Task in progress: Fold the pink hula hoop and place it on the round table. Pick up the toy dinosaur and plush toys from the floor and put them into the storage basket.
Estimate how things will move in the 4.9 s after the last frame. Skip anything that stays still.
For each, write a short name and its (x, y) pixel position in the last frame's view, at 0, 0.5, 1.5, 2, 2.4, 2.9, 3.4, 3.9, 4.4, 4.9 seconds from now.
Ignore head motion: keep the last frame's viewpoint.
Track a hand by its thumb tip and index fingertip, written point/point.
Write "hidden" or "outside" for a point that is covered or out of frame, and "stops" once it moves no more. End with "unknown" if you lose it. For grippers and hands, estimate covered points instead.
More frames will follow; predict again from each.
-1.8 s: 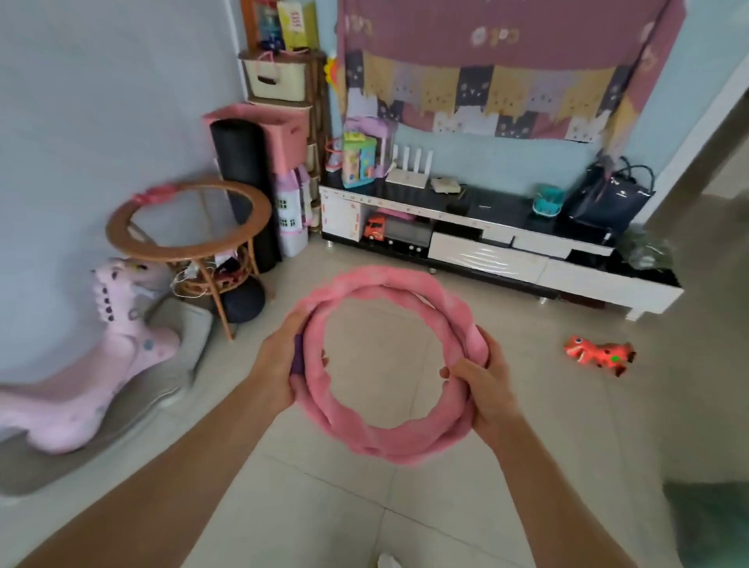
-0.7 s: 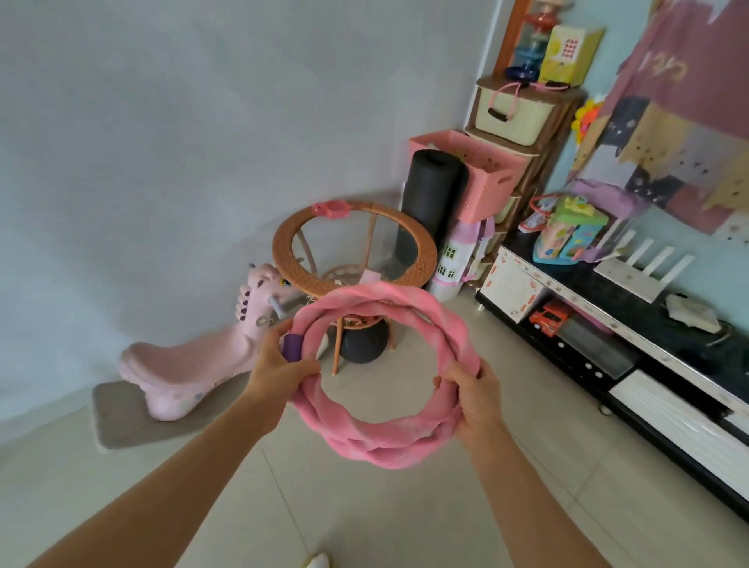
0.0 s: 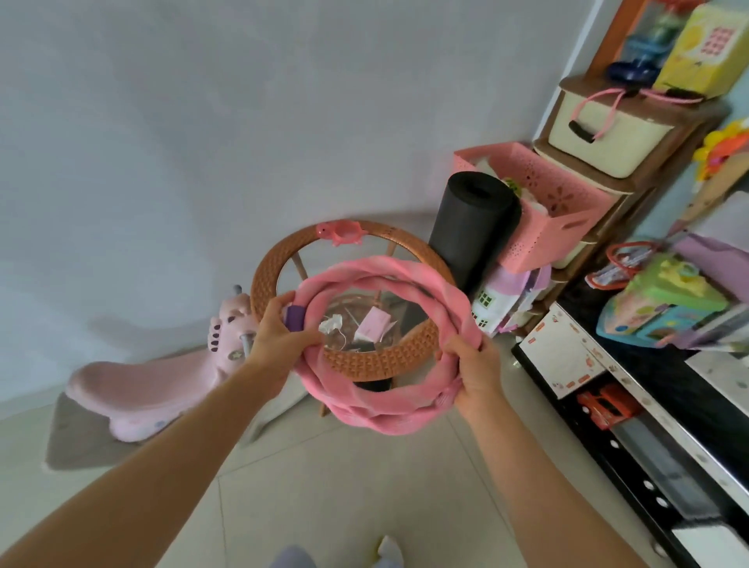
pink twisted hula hoop: (384, 344) (371, 278) (366, 279) (370, 283) (370, 283) (370, 283) (370, 283) (370, 283) hidden hidden
left hand: (326, 337)/(302, 293) (323, 280)/(299, 252) (336, 288)/(314, 273) (325, 265)/(305, 264) (302, 230)/(288, 222) (289, 227)/(275, 215) (260, 315)/(228, 314) outside unknown
right hand: (440, 343)/(446, 326) (411, 271)/(417, 258) (394, 272)/(394, 262) (393, 246)/(397, 242) (384, 212)/(380, 206) (363, 203)/(355, 200) (294, 259)/(281, 254) (216, 456)/(177, 458) outside unknown

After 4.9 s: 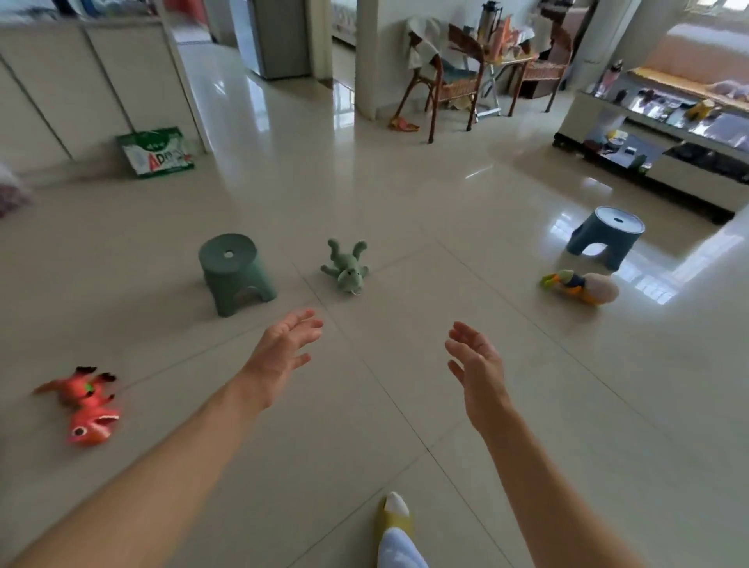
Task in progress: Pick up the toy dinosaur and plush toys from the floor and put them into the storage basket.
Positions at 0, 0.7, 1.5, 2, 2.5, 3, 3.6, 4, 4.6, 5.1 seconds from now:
orange toy dinosaur: (84, 401) (84, 401) (84, 401) (84, 401) (84, 401) (84, 401) (82, 397) (105, 380) (104, 272) (105, 178)
left hand: (319, 329)/(319, 309) (179, 296)/(171, 284) (8, 282)/(13, 286) outside outside outside (17, 415)/(14, 411) (29, 384)/(24, 383) (24, 268)/(24, 264) (16, 171)/(17, 152)
right hand: (444, 345)/(450, 324) (273, 265)/(270, 252) (105, 244)/(106, 237) (64, 238)/(62, 236) (43, 300)/(50, 299) (57, 372)/(67, 371) (82, 397)/(78, 398) (100, 368)/(99, 372) (98, 251)/(89, 250) (96, 140)/(85, 141)

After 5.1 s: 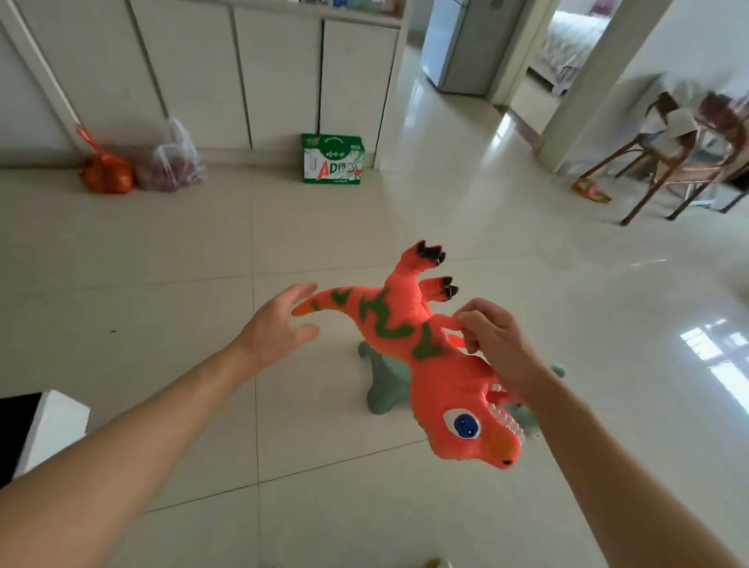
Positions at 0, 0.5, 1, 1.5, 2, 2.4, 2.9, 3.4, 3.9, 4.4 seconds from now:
orange toy dinosaur: (404, 330) (544, 359) (630, 373) (618, 366) (617, 297) (599, 285) (561, 285) (508, 300) (490, 310) (523, 304)
green plush bear: (529, 416) (529, 416) (529, 416) (529, 416) (529, 416) (529, 416) (529, 416) (529, 416) (523, 398) (545, 387)
left hand: (317, 328)/(318, 283) (453, 365)/(461, 352) (631, 380)/(619, 377) (639, 368)/(642, 363) (643, 306)/(646, 301) (618, 291)/(621, 283) (584, 294)/(588, 290) (526, 311)/(526, 310) (502, 323)/(503, 322) (536, 321)/(539, 319)
right hand: (459, 317)/(456, 330) (674, 345)/(675, 360) outside/(742, 364) outside/(747, 395) (737, 357)/(735, 345) (706, 336)/(703, 328) (630, 318)/(624, 316) (550, 340)/(550, 344) (516, 360)/(522, 357) (572, 359)/(575, 356)

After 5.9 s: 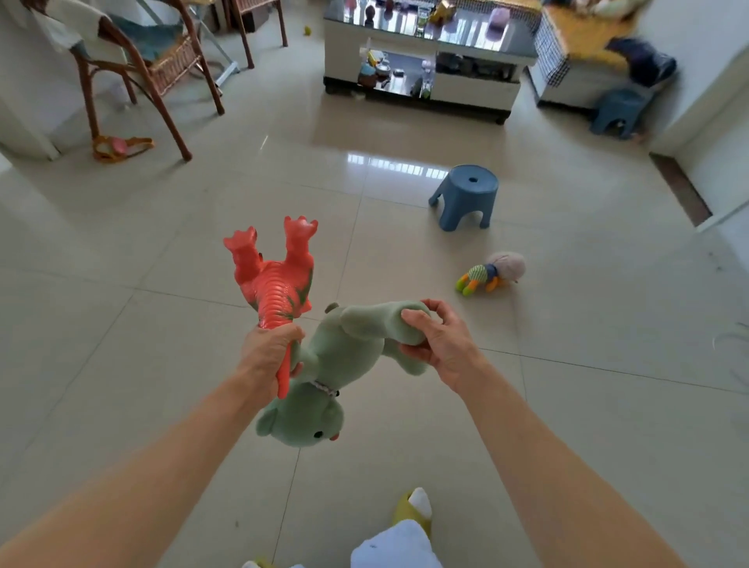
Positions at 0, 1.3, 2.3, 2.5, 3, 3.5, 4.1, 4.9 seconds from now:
orange toy dinosaur: (276, 287) (524, 171) (510, 180) (500, 194) (489, 220) (489, 226) (523, 198) (620, 143)
green plush bear: (339, 355) (510, 230) (512, 216) (499, 225) (487, 252) (487, 260) (518, 236) (588, 200)
fluffy-headed plush lion doll: (493, 273) (493, 273) (493, 273) (493, 273) (493, 273) (503, 280) (552, 255) (664, 217)
left hand: (303, 332)/(293, 324) (518, 203)/(520, 194) (511, 201)/(513, 194) (500, 215)/(502, 209) (488, 235)/(485, 234) (487, 241)/(484, 239) (519, 215)/(518, 212) (600, 163)/(602, 157)
right hand: (400, 311)/(412, 304) (613, 209)/(613, 218) (567, 220)/(565, 227) (552, 237)/(551, 243) (520, 269)/(521, 276) (515, 272)/(517, 279) (558, 251)/(562, 250) (673, 211)/(676, 212)

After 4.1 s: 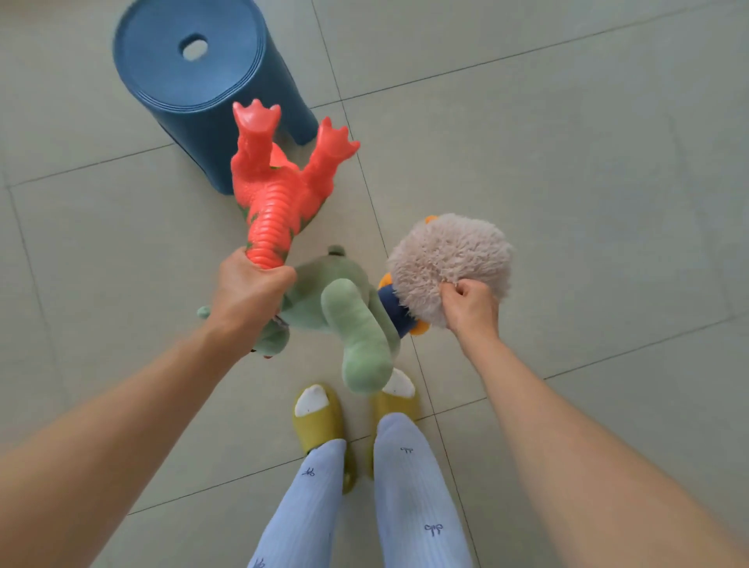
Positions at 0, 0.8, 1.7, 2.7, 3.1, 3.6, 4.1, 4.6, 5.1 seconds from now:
green plush bear: (325, 302) (595, 462) hidden hidden hidden hidden hidden hidden hidden
fluffy-headed plush lion doll: (439, 276) outside hidden hidden hidden hidden hidden hidden hidden
left hand: (285, 275)/(276, 271) (499, 234)/(515, 187) unknown
right hand: (445, 285)/(451, 304) outside unknown

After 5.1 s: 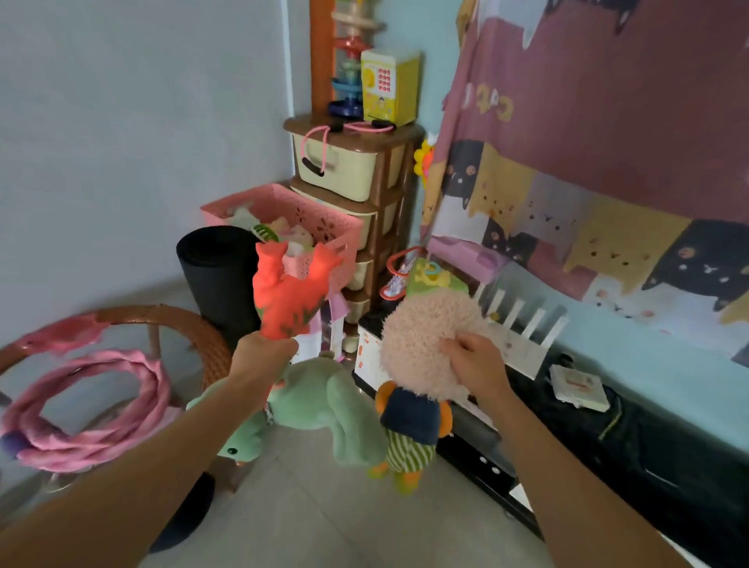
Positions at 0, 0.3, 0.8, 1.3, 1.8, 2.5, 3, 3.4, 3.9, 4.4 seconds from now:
orange toy dinosaur: (288, 300) (279, 241) (263, 159) (239, 122) (227, 142) (222, 158) (214, 145) (218, 98) (228, 113) (237, 136)
green plush bear: (308, 398) (310, 332) (295, 231) (263, 195) (253, 213) (241, 220) (241, 209) (249, 190) (290, 175) (307, 216)
fluffy-headed plush lion doll: (424, 377) (409, 308) (351, 200) (318, 155) (311, 181) (298, 210) (305, 193) stops
left hand: (293, 353)/(284, 358) (282, 294)/(282, 294) (268, 195)/(267, 193) (252, 161)/(247, 165) (247, 182)/(237, 177) (245, 190)/(233, 188) (241, 181)/(231, 182) (235, 142)/(231, 142) (242, 155)/(241, 146) (252, 173)/(250, 169)
right hand: (443, 341)/(459, 356) (420, 276)/(434, 286) (356, 177)/(370, 181) (316, 124)/(328, 130) (291, 179)/(300, 181) (304, 236)/(292, 234) (244, 182)/(240, 181) (243, 188)/(224, 182) (286, 169)/(271, 152) (312, 228)/(290, 202)

